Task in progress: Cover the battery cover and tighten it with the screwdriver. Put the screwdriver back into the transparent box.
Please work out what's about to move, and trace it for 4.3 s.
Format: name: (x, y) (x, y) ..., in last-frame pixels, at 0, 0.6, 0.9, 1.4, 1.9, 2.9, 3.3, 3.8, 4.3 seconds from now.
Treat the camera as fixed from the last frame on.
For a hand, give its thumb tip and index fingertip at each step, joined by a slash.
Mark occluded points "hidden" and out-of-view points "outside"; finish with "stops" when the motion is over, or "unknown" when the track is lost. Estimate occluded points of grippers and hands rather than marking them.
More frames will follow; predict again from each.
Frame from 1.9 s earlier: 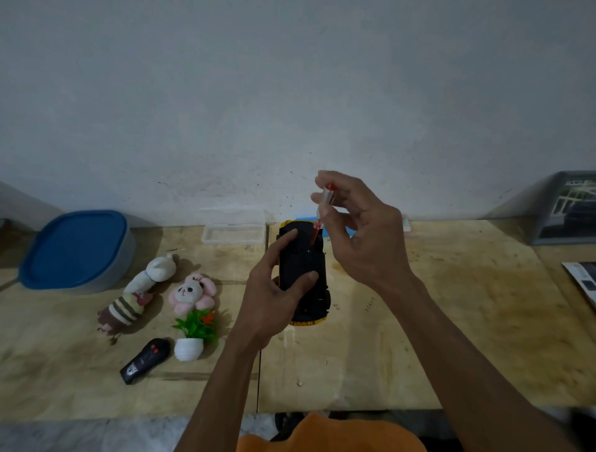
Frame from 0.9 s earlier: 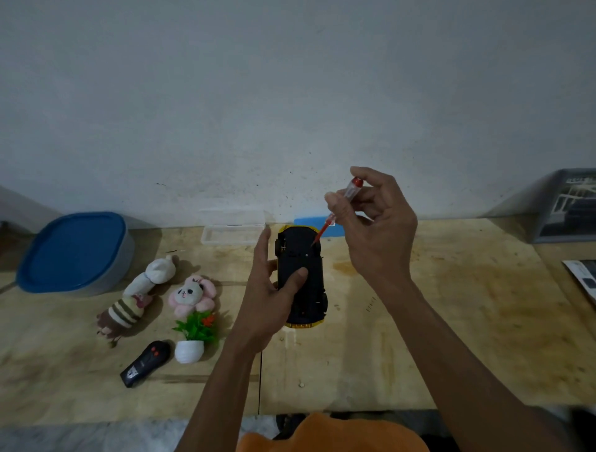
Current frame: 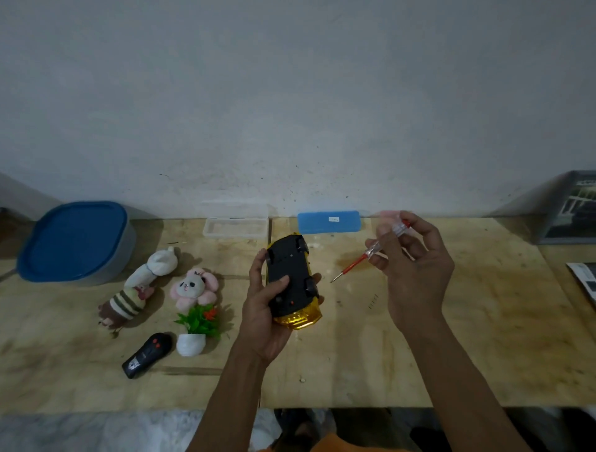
gold toy car: (292, 281) (303, 285) (306, 286) (311, 293) (311, 298) (308, 303) stops
red and clear screwdriver: (372, 252) (388, 280) (396, 299) (401, 298) (379, 288) (241, 207) (219, 220) (226, 218) hidden
left hand: (295, 282)/(276, 245) (316, 266)/(286, 238) (320, 288)/(303, 255) (324, 302)/(319, 272) (327, 300)/(308, 279) (217, 233)/(201, 215) (219, 234)/(209, 225) (218, 232)/(204, 216) (217, 241)/(214, 220)
right hand: (383, 227)/(399, 212) (391, 257)/(396, 248) (392, 269)/(392, 264) (395, 270)/(394, 264) (373, 260)/(371, 254) (248, 200)/(254, 199) (224, 227)/(220, 219) (237, 215)/(234, 203) (248, 238)/(246, 225)

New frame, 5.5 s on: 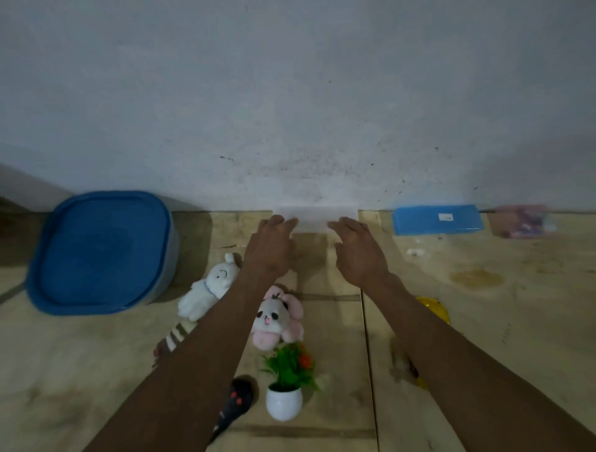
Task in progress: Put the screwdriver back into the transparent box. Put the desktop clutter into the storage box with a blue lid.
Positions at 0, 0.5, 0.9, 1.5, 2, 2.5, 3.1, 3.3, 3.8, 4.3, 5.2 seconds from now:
blue storage box lid: (100, 252) (100, 252) (100, 252) (100, 252) (104, 248) (51, 273) (67, 418) (80, 404) (74, 403) stops
brown striped plush toy: (172, 342) (172, 342) (172, 342) (172, 342) (172, 342) (172, 342) (172, 342) (172, 342) (172, 342) (172, 342) (193, 348)
small plant in white pot: (287, 382) (287, 382) (287, 382) (287, 382) (287, 382) (287, 382) (287, 382) (287, 382) (287, 382) (287, 382) (278, 364)
left hand: (286, 242)/(292, 216) (207, 386)/(210, 367) (58, 391)/(42, 365) (45, 258)/(46, 255) (44, 245)/(30, 239) (4, 288)/outside (31, 440)/outside (47, 420)/(1, 392) (40, 414)/(6, 390) (144, 391)/(141, 341) (206, 370)/(198, 324)
right hand: (342, 245)/(331, 221) (259, 366)/(255, 340) (146, 344)/(155, 315) (128, 264)/(155, 246) (133, 253)/(162, 247) (63, 281)/(128, 259) (76, 431)/(142, 389) (91, 423)/(149, 383) (96, 416)/(140, 384) (196, 401)/(270, 375) (229, 395)/(256, 357)

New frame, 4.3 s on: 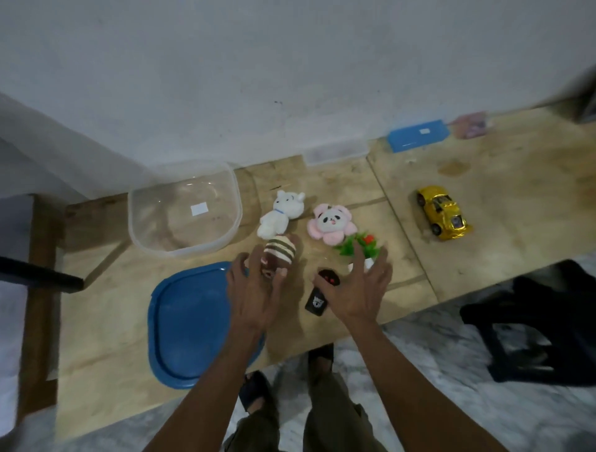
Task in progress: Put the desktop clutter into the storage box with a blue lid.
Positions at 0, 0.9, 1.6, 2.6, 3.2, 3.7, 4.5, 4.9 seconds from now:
brown striped plush toy: (278, 254) (287, 255) (219, 213) (179, 217) (179, 228) stops
small plant in white pot: (360, 252) (351, 248) (300, 174) (199, 185) (205, 184) stops
black remote control: (321, 293) (328, 287) (283, 227) (212, 233) (208, 236) stops
white plush toy: (281, 213) (281, 213) (281, 213) (281, 213) (281, 213) (290, 204) (157, 189) (178, 196)
pink flower panda plush: (332, 224) (332, 224) (332, 224) (332, 224) (332, 224) (325, 220) (196, 191) (204, 211)
left hand: (282, 268)/(258, 246) (303, 265)/(284, 237) (240, 212)/(205, 187) (188, 229)/(163, 196) (240, 193)/(210, 172) (306, 208)/(292, 185) (167, 188)/(146, 174) (168, 191)/(163, 179)
right hand: (312, 274)/(356, 244) (324, 279)/(335, 246) (270, 215)/(285, 166) (209, 216)/(187, 183) (316, 179)/(317, 161) (316, 231)/(320, 209) (187, 198)/(196, 178) (197, 205)/(202, 187)

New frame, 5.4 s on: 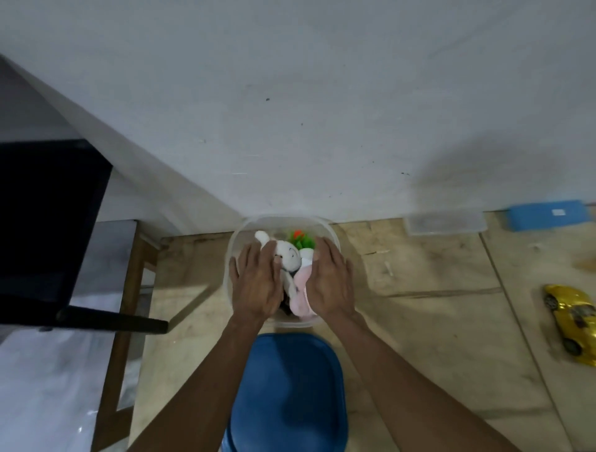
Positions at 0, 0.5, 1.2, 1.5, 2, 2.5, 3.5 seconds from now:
blue storage box lid: (286, 399) (286, 399) (284, 412) (288, 416) (287, 295) (283, 273) (287, 268)
left hand: (275, 257)/(273, 245) (240, 334)/(225, 315) (241, 407)/(221, 385) (238, 424)/(217, 390) (246, 287)/(225, 266) (246, 263)/(227, 256) (250, 256)/(230, 245)
right hand: (319, 266)/(320, 238) (348, 312)/(341, 287) (326, 401)/(339, 370) (339, 410)/(356, 377) (338, 275)/(352, 251) (318, 253)/(335, 235) (335, 247)/(333, 237)

